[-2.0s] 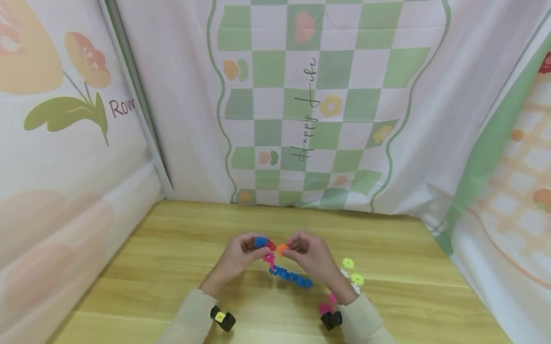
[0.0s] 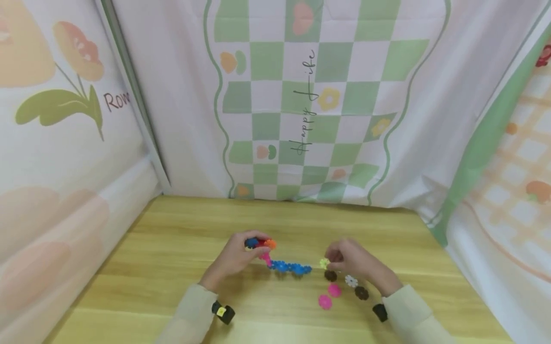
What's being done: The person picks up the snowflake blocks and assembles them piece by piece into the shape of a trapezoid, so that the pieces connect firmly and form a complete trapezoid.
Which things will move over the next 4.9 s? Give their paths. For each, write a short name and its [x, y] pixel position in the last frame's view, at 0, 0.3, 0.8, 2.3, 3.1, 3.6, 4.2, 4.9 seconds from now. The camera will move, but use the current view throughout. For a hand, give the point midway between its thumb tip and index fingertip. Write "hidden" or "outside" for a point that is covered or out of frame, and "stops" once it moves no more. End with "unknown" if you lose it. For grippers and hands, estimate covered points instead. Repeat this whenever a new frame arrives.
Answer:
brown snowflake block: [331, 275] [330, 275] [317, 261] [285, 255] [285, 257] [282, 257] [280, 256] [278, 254]
right hand: [336, 266] [340, 277] [329, 260] [297, 251] [296, 252] [293, 252] [291, 249] [290, 248]

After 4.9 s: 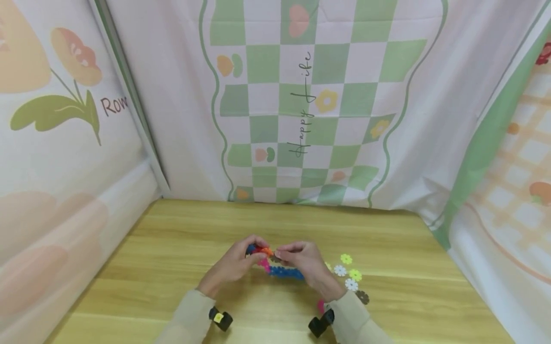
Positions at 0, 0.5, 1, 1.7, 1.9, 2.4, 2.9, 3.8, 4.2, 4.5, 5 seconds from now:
yellow snowflake block: hidden hidden [326, 268] [322, 264] [308, 254] [284, 250] [278, 251] stops
pink snowflake block: [333, 296] [333, 296] [333, 296] [333, 296] [333, 296] [333, 296] [333, 296] [333, 296] [331, 294] [331, 280] [307, 245]
left hand: [279, 251] [291, 260] [289, 258] [289, 258] [289, 257] [286, 255] stops
right hand: [288, 251] [289, 254] [320, 245] [334, 264] [322, 254] [298, 249] [292, 252] [335, 262] [339, 296] [339, 279] [316, 242]

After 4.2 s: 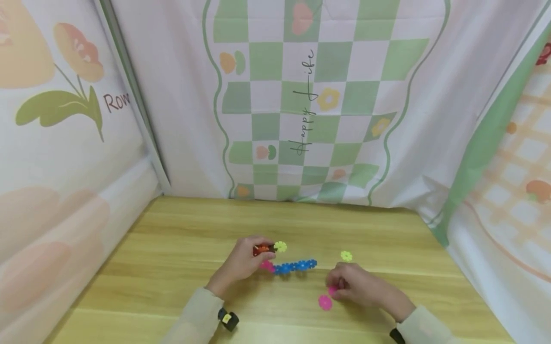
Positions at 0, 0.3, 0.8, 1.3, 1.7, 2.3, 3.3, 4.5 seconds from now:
pink snowflake block: [333, 290] [333, 277] [309, 243] [293, 245] stops
pink snowflake block: [325, 302] [325, 302] [325, 302] [325, 302] [325, 302] [325, 302] [320, 276] [299, 243]
right hand: [340, 293] [340, 276] [317, 240] [306, 239] [301, 242] [327, 252] [329, 276] [309, 244]

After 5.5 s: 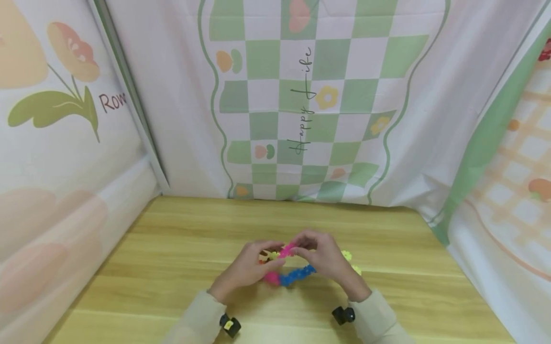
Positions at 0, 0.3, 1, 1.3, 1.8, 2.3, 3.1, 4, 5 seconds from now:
blue, pink and red snowflake block chain: [279, 280] [278, 285] [272, 289] [271, 288] [270, 288] [270, 282] [269, 268] [268, 264] [271, 259]
orange snowflake block: [263, 258] [260, 264] [255, 278] [256, 278] [256, 279] [256, 268] [257, 251] [256, 248] [259, 251]
yellow snowflake block: [274, 255] [272, 259] [268, 266] [269, 266] [268, 266] [268, 252] [273, 246] [271, 241] [274, 240]
pink snowflake block: [284, 253] [281, 252] [274, 248] [274, 251] [284, 248] [282, 245] [283, 243] [288, 235] [281, 235]
pink snowflake block: [289, 248] [288, 249] [279, 244] [281, 254] [284, 245] [287, 236] [287, 235] [294, 229] [288, 230]
left hand: [297, 253] [298, 253] [290, 248] [290, 252] [279, 255] [280, 253] [286, 249] [284, 245] [288, 245]
right hand: [302, 249] [309, 244] [328, 250] [301, 246] [296, 244] [296, 242] [297, 239] [302, 234] [293, 238]

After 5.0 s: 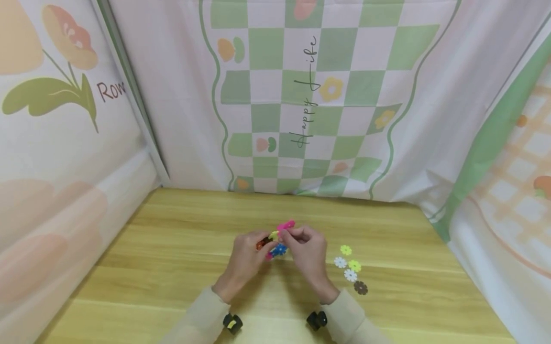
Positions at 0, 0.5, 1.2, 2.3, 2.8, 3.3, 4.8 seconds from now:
blue, pink and red snowflake block chain: [271, 254] [278, 262] [276, 278] [271, 281] [269, 285] [269, 288] [259, 295]
orange snowflake block: [260, 246] [259, 255] [258, 268] [258, 271] [257, 274] hidden hidden
pink snowflake block: [282, 229] [277, 234] hidden hidden hidden hidden [278, 261]
pink snowflake block: [289, 225] [282, 228] [275, 234] [281, 241] [282, 246] [285, 249] [283, 254]
brown snowflake block: [361, 287] [361, 287] [361, 287] [339, 258] [304, 238] [295, 243] [286, 249]
left hand: [289, 240] [292, 237] [286, 241] [292, 245] [294, 249] [296, 250] [299, 249]
right hand: [294, 233] [289, 237] [341, 230] [352, 259] [319, 238] [310, 242] [316, 243]

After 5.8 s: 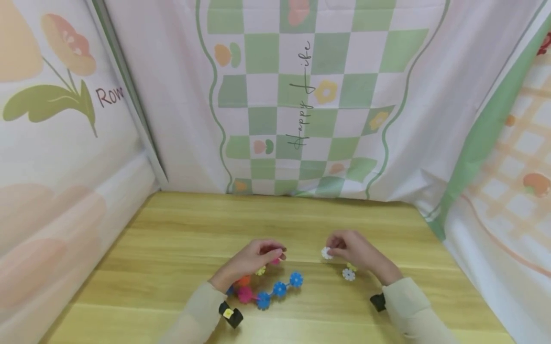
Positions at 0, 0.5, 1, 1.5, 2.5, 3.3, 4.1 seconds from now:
blue, pink and red snowflake block chain: [255, 298] [264, 284] [271, 277] [271, 276] [266, 274] [266, 274] [268, 282]
orange snowflake block: [244, 281] [249, 270] hidden hidden hidden hidden [255, 270]
yellow snowflake block: [260, 270] [264, 259] hidden hidden hidden hidden hidden
pink snowflake block: [281, 256] [277, 244] [280, 241] [283, 240] [277, 235] stops
brown snowflake block: [283, 250] [285, 241] [289, 239] [289, 240] [286, 234] stops
white snowflake block: [327, 252] [301, 236] [301, 237] [296, 235] [293, 229] stops
yellow snowflake block: hidden hidden hidden hidden [344, 249] [341, 247] [308, 226]
left hand: [295, 250] [299, 243] [305, 242] [305, 241] [299, 235] stops
right hand: [338, 251] [314, 235] [314, 237] [309, 236] [341, 232] [352, 248] [321, 227]

